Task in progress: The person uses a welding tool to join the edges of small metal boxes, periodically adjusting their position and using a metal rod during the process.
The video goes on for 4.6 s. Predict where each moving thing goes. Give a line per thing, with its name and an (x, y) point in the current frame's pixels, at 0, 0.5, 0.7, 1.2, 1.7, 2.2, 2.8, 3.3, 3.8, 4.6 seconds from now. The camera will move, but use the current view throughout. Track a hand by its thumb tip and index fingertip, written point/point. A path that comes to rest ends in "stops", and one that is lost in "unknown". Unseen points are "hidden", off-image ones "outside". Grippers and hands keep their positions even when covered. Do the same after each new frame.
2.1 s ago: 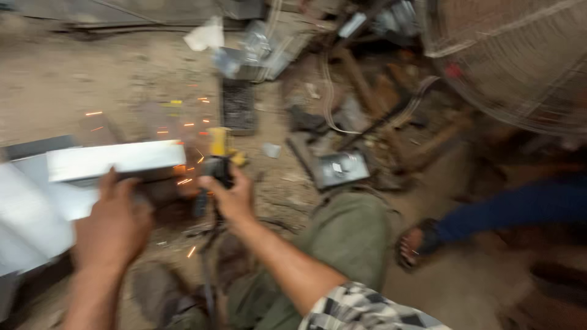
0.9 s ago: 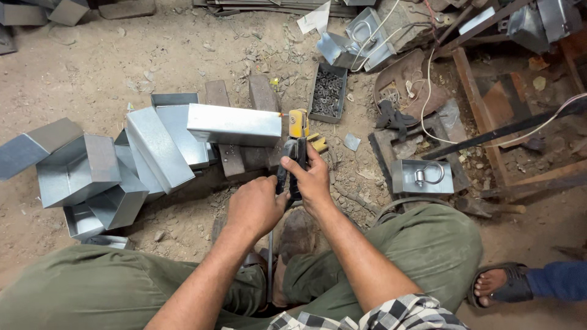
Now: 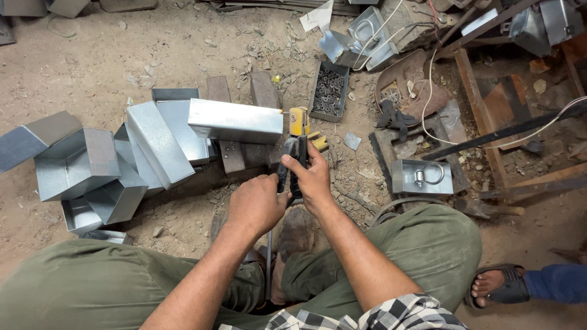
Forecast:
left hand: (288, 197)/(272, 193) (289, 199)/(274, 190) (290, 193)/(278, 185) (288, 199)/(274, 188) (289, 200)/(273, 189) (289, 200)/(272, 192) (281, 202)/(272, 193) (287, 210)/(272, 201) (289, 214)/(273, 202) (289, 215)/(273, 201)
right hand: (283, 158)/(293, 138) (286, 159)/(292, 142) (288, 160)/(291, 149) (288, 159)/(294, 145) (283, 160)/(290, 141) (282, 161)/(290, 141) (283, 162)/(289, 147) (287, 169)/(293, 158) (283, 170)/(291, 155) (282, 172)/(289, 152)

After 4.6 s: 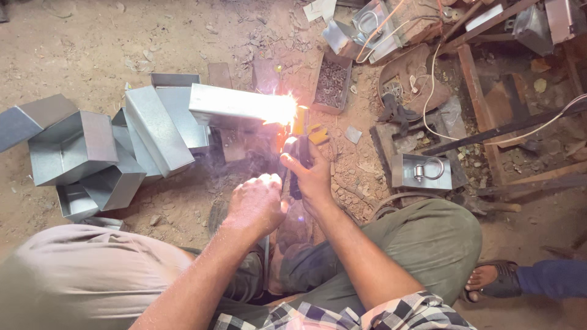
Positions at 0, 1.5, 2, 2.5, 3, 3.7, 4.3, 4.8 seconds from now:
yellow and black welding electrode holder: (297, 148) (294, 152) (297, 152) (315, 149) (322, 146) (328, 147) (327, 149) (308, 160)
rectangular galvanized metal box: (238, 108) (238, 108) (238, 108) (238, 108) (238, 108) (239, 129) (244, 122) (236, 126)
left hand: (289, 203)/(273, 189) (290, 204)/(269, 198) (288, 206)/(268, 199) (293, 200)/(276, 193) (245, 158)/(229, 151) (232, 141)/(239, 138) (231, 96)/(235, 101) (228, 127)/(229, 131)
right hand: (283, 159)/(291, 140) (282, 163)/(286, 149) (284, 163)/(289, 149) (298, 154)/(304, 141) (312, 143)/(314, 141) (320, 144)/(319, 146) (320, 148)/(318, 146) (300, 168)/(303, 161)

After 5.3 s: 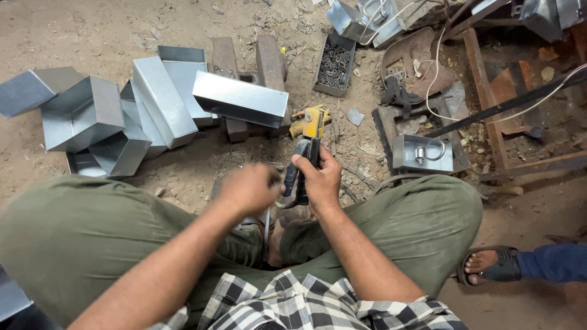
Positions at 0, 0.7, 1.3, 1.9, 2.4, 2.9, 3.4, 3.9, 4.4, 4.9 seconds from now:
left hand: (284, 190)/(277, 182) (295, 198)/(277, 198) (293, 199)/(277, 198) (295, 198)/(278, 197) (293, 199)/(278, 198) (286, 198)/(278, 195) (284, 204)/(279, 197) (288, 201)/(279, 197) (289, 201)/(279, 197) (284, 207)/(279, 201)

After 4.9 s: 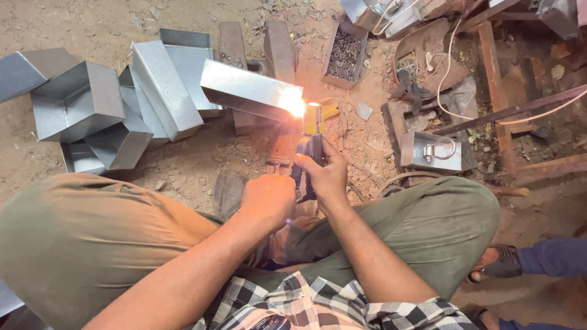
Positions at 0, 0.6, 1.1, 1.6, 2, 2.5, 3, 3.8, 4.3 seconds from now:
yellow and black welding electrode holder: (311, 146) (314, 138) (314, 139) (352, 120) (315, 140) (311, 141) (313, 138) (316, 135) (318, 134)
left hand: (286, 205)/(281, 198) (292, 193)/(283, 188) (301, 195)/(285, 191) (301, 202)/(285, 187) (307, 196)/(290, 169) (305, 199)/(288, 180) (304, 198)/(288, 182) (307, 202)/(289, 164) (312, 202)/(294, 167)
right hand: (298, 158)/(304, 139) (302, 145)/(308, 130) (302, 148)/(306, 136) (339, 123)/(345, 120) (303, 149)/(308, 139) (298, 151)/(303, 139) (304, 151)/(307, 143) (306, 142)/(310, 128) (308, 142)/(311, 132)

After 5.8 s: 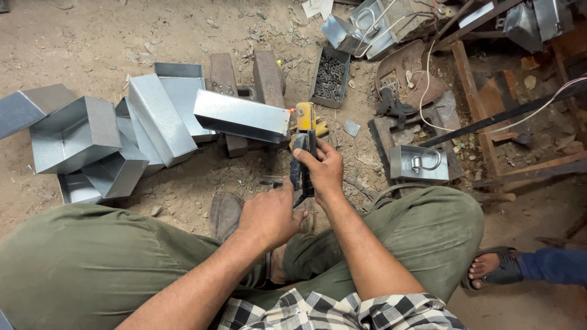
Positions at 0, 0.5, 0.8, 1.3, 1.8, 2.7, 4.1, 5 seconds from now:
yellow and black welding electrode holder: (305, 144) (306, 145) (307, 143) (323, 139) (335, 135) (337, 141) (310, 148) (352, 134)
left hand: (304, 214)/(283, 178) (303, 214)/(283, 178) (304, 210)/(285, 200) (286, 195)/(275, 191) (228, 108)/(226, 105) (239, 97)/(242, 90) (296, 193)/(277, 188) (280, 185)/(267, 170)
right hand: (298, 152)/(306, 137) (297, 152)/(307, 136) (299, 151)/(303, 138) (317, 138)/(318, 136) (323, 135)/(322, 134) (320, 139)/(317, 138) (298, 153)/(298, 146) (333, 126)/(337, 130)

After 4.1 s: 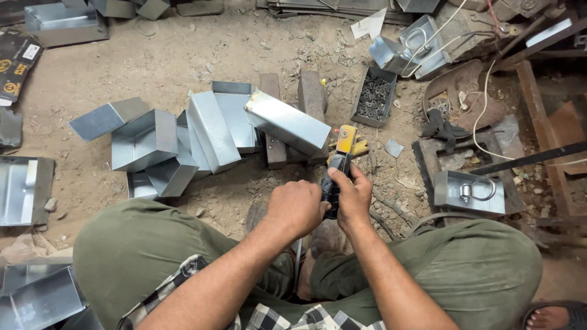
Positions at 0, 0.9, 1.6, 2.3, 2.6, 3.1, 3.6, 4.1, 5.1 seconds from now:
yellow and black welding electrode holder: (340, 165) (387, 154) (398, 179) (391, 189) (391, 189) hidden hidden hidden hidden
rectangular galvanized metal box: (287, 124) (287, 124) (286, 126) (282, 138) (280, 136) (282, 136) (287, 133) (280, 135) (280, 134)
small hammer with metal rod handle: (299, 248) (299, 248) (299, 248) (306, 237) (341, 228) (322, 182) (337, 160) (353, 155) (345, 152)
left hand: (329, 210)/(310, 203) (313, 200)/(301, 185) (280, 143)/(299, 112) (282, 153)/(285, 157) (282, 156)/(283, 159) (281, 155)/(285, 159) stops
right hand: (332, 171)/(334, 164) (370, 147)/(375, 150) (383, 182)/(405, 182) (302, 227)/(309, 222) (328, 212)/(330, 219) (350, 169)/(347, 167) (357, 172)/(358, 163) (362, 170)/(367, 152) (362, 167)/(358, 144)

